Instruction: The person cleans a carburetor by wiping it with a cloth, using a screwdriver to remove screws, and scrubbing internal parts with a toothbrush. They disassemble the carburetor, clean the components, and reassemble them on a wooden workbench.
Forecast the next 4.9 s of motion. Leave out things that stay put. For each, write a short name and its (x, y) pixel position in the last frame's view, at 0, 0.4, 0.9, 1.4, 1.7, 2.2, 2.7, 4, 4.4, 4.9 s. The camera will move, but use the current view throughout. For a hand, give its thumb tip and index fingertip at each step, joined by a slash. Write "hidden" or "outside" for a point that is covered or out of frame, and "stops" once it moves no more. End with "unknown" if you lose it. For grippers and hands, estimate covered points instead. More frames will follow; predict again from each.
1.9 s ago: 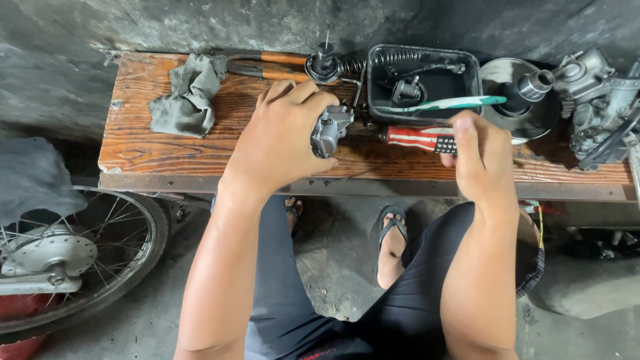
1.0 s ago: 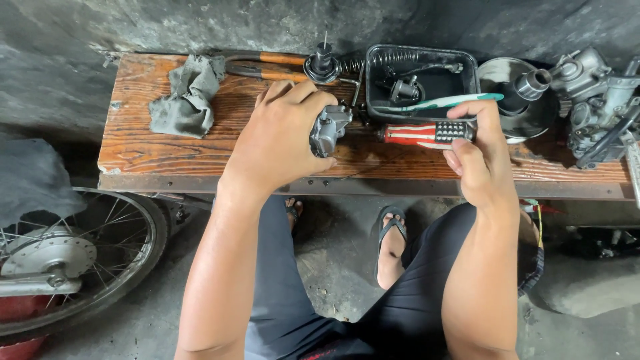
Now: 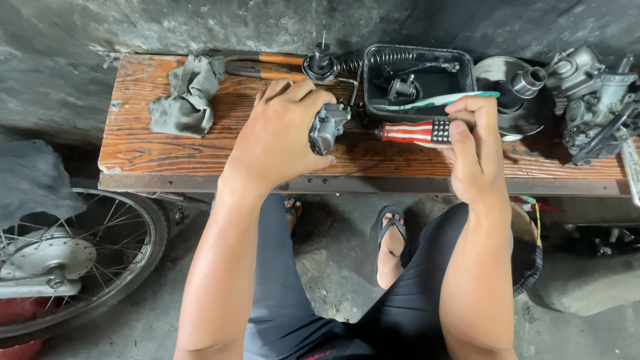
left hand: (323, 157)/(331, 104) (324, 162)/(331, 106) (323, 159)/(330, 108) (325, 165)/(330, 108) (324, 162)/(327, 103) (325, 157)/(327, 98) (325, 157)/(329, 98) (346, 134)/(345, 92) (341, 129)/(348, 95) (343, 130)/(347, 96)
right hand: (455, 125)/(452, 111) (452, 153)/(439, 111) (446, 138)/(436, 122) (443, 122)/(431, 140) (446, 120)/(438, 113) (451, 118)/(438, 102) (443, 128)/(436, 110) (460, 116)/(442, 109) (458, 118)/(442, 109) (455, 119)/(440, 111)

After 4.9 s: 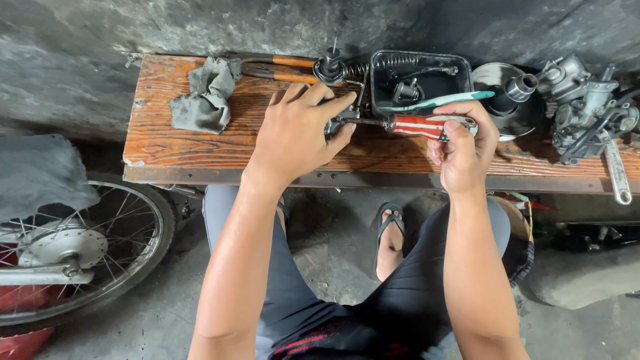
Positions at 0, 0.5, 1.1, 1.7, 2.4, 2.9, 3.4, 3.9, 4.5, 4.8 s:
left hand: (350, 127)/(354, 96) (348, 124)/(353, 96) (348, 124)/(343, 97) (348, 124)/(338, 114) (348, 123)/(346, 94) (349, 124)/(346, 91) (349, 124)/(348, 93) (349, 125)/(347, 96) stops
right hand: (450, 119)/(437, 111) (446, 114)/(433, 113) (441, 115)/(432, 104) (460, 116)/(455, 88) (454, 120)/(454, 89) (468, 102)/(440, 125) (468, 117)/(461, 87) (467, 112)/(456, 89) (460, 107)/(452, 91) (450, 102)/(439, 141)

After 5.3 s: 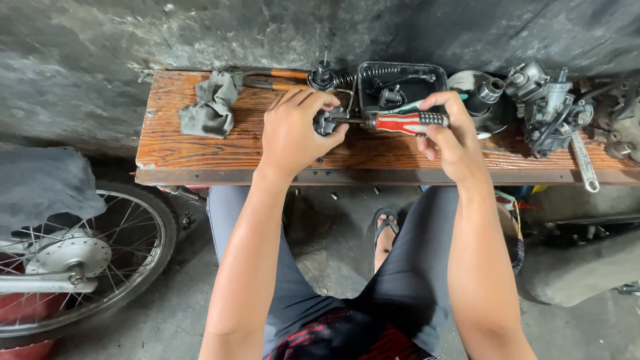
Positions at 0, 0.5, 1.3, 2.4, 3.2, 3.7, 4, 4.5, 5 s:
small silver carburetor: (324, 121) (324, 121) (324, 122) (323, 122) (325, 122) (289, 126) stops
left hand: (344, 123)/(336, 105) (341, 126)/(325, 114) (338, 126)/(320, 118) (341, 127)/(325, 119) (341, 126)/(328, 112) (365, 125)/(368, 116) (362, 118)/(362, 123) (359, 106)/(359, 103) (335, 78)/(334, 77)
right hand: (430, 125)/(423, 106) (446, 105)/(436, 86) (439, 129)/(430, 91) (453, 101)/(419, 105) (435, 119)/(432, 98) (429, 123)/(426, 106) (427, 124)/(421, 108) stops

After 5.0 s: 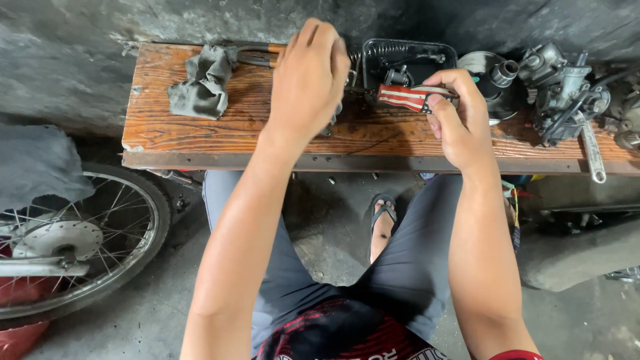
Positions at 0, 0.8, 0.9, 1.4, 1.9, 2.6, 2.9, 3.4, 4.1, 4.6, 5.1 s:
small silver carburetor: (333, 115) (322, 99) stops
left hand: (337, 48)/(336, 47) (333, 118)/(330, 61) (333, 119)/(329, 63) (335, 120)/(330, 63) (333, 119)/(329, 68) (339, 122)/(333, 75) (339, 122)/(332, 74) (335, 120)/(331, 74) (339, 123)/(333, 77) stops
right hand: (435, 101)/(427, 85) (446, 92)/(434, 107) (448, 107)/(433, 82) (469, 81)/(431, 106) (482, 82)/(466, 74) (487, 80)/(464, 70) (472, 84)/(467, 54) (440, 99)/(463, 49) (452, 88)/(441, 64) (447, 97)/(435, 87) (444, 88)/(432, 80)

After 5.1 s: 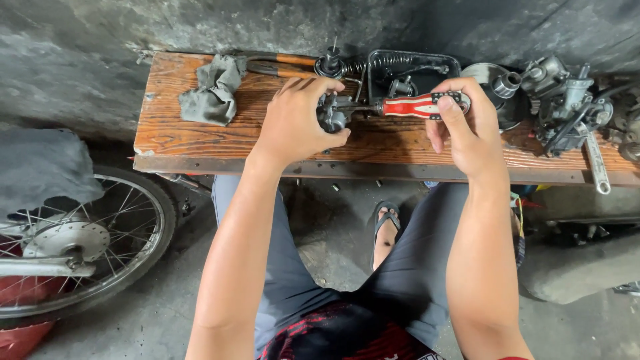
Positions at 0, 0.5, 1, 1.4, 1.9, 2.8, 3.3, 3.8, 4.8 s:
small silver carburetor: (329, 112) (329, 111) (330, 111) (333, 111) (314, 118) (314, 118) (324, 122) (321, 119) (322, 115)
screwdriver with American flag handle: (401, 107) (401, 106) (401, 106) (408, 106) (406, 132) (441, 128) stops
small gray cloth rag: (213, 91) (213, 91) (213, 91) (213, 91) (216, 74) (411, 142) (375, 94) (332, 117) (380, 118)
left hand: (346, 131)/(341, 87) (345, 132)/(342, 88) (345, 133)/(344, 88) (347, 133)/(346, 85) (215, 98)/(209, 77) (399, 148)/(400, 135) (335, 144)/(316, 72) (321, 147)/(307, 75) (335, 138)/(306, 82)
right hand: (446, 99)/(434, 91) (435, 99)/(427, 96) (436, 94)/(426, 98) (452, 92)/(439, 96) (437, 146)/(437, 122) (383, 174)/(409, 116) (369, 108)/(379, 69) (329, 125)/(325, 114) (395, 114)/(395, 101)

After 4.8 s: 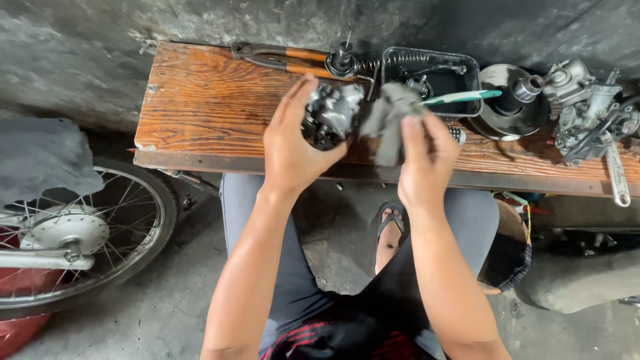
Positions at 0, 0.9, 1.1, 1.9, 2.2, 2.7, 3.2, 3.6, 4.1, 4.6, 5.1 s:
small silver carburetor: (330, 114) (325, 130) (336, 124) (318, 106) (326, 100) (337, 110) (314, 110) (314, 110) (314, 110) (314, 110) (319, 114)
small gray cloth rag: (393, 120) (374, 122) (409, 100) (400, 143) (407, 146) (401, 144) (352, 90) (213, 53) (251, 26) (258, 58) (258, 58)
left hand: (343, 139)/(315, 79) (356, 157)/(313, 101) (353, 146)/(321, 107) (329, 115)/(292, 86) (331, 120)/(300, 35) (331, 137)/(341, 73) (356, 141)/(331, 30) (203, 56)/(202, 36) (260, 46)/(258, 10) (308, 124)/(291, 83) (306, 150)/(294, 85)
right hand: (408, 116)/(408, 101) (367, 120)/(373, 109) (423, 95)/(422, 79) (408, 135)/(411, 118) (421, 147)/(427, 121) (414, 144)/(420, 119) (373, 93)/(382, 89) (338, 103)/(331, 76) (353, 134)/(353, 120) (335, 150)/(345, 120) (334, 139)/(335, 127)

